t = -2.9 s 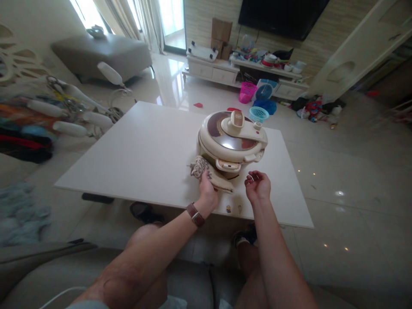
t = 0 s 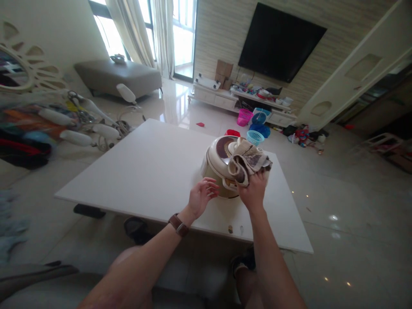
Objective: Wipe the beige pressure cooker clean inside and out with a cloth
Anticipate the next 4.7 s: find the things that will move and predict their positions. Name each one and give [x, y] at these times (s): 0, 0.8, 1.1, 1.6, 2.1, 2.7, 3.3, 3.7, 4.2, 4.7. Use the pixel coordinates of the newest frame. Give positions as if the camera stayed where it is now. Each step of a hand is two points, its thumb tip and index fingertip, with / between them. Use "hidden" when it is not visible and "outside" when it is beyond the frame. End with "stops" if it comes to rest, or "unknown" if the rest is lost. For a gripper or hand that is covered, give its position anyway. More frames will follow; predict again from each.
beige patterned cloth: [248, 162] [257, 166] [244, 175] [264, 174] [264, 175] [254, 172] [242, 187] [235, 195] [240, 191] [243, 190]
left hand: [207, 182]/[213, 182] [203, 182]/[206, 181] [206, 182]/[208, 182] [227, 188]/[226, 188] [233, 185]/[230, 190] [222, 176]/[220, 180] [223, 176]/[221, 180] [223, 176]/[221, 179] [221, 173]/[220, 178] [219, 172]/[218, 177]
right hand: [237, 177]/[241, 167] [248, 182]/[252, 172] [237, 191]/[238, 180] [253, 185]/[256, 179] [254, 184]/[257, 178] [245, 184]/[248, 178] unknown

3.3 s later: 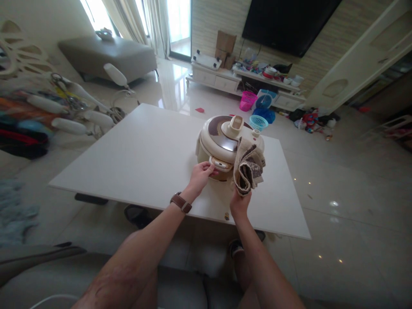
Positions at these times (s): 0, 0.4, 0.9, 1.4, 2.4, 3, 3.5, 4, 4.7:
beige patterned cloth: [240, 175] [233, 183] [238, 179] [241, 178] [241, 181] [235, 183] [234, 183] [234, 182] [225, 186]
left hand: [218, 164]/[217, 168] [218, 164]/[216, 167] [216, 160]/[215, 166] [214, 160]/[214, 165] [214, 163]/[215, 166] [211, 169]/[213, 168] [204, 164]/[204, 162] [203, 164]/[205, 162] [195, 159]/[195, 155]

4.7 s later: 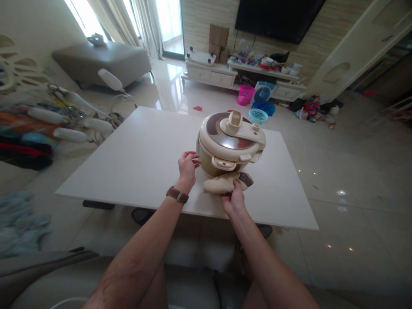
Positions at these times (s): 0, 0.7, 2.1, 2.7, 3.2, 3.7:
beige patterned cloth: [228, 183] [252, 173] [218, 182] [215, 176] [283, 163] [257, 150]
left hand: [195, 157]/[194, 154] [194, 157]/[193, 154] [183, 157]/[181, 154] [176, 156]/[173, 153] [200, 165]/[200, 162] [209, 169]/[208, 167]
right hand: [234, 178]/[232, 175] [258, 170]/[257, 167] [225, 178]/[224, 175] [232, 174]/[231, 171] [263, 169]/[265, 164] [239, 167]/[244, 154]

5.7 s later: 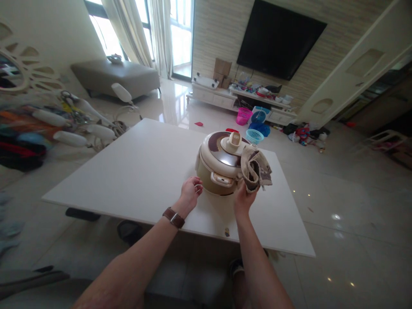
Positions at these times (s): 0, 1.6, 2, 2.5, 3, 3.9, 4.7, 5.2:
beige patterned cloth: hidden [242, 191] [206, 201] [207, 203] [197, 198] [201, 158] [224, 158] [197, 182]
left hand: [200, 182]/[198, 179] [201, 180]/[200, 178] [188, 174]/[190, 174] unknown

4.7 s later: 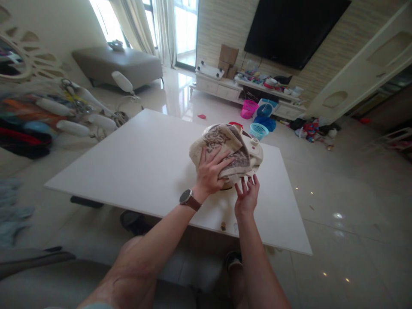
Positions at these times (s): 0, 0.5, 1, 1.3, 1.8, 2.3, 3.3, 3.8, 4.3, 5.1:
beige patterned cloth: [222, 152] [195, 176] [193, 162] [204, 184] [209, 187] [193, 172] [201, 148] [210, 148] [210, 165] [209, 185]
left hand: [230, 178]/[235, 162] [194, 169]/[199, 170] [199, 170]/[199, 169] [203, 182]/[206, 182] [206, 184]/[209, 181] [193, 171]/[197, 169] [209, 166]/[208, 163] [215, 164]/[214, 160] unknown

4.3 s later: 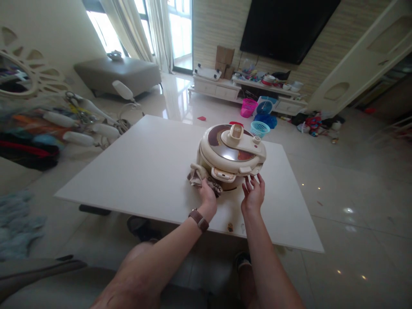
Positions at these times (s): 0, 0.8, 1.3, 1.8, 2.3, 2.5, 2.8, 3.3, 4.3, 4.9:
beige patterned cloth: [212, 165] [213, 186] [203, 181] [216, 190] [211, 148] [209, 149] [197, 165] [228, 155] [219, 194] [212, 187]

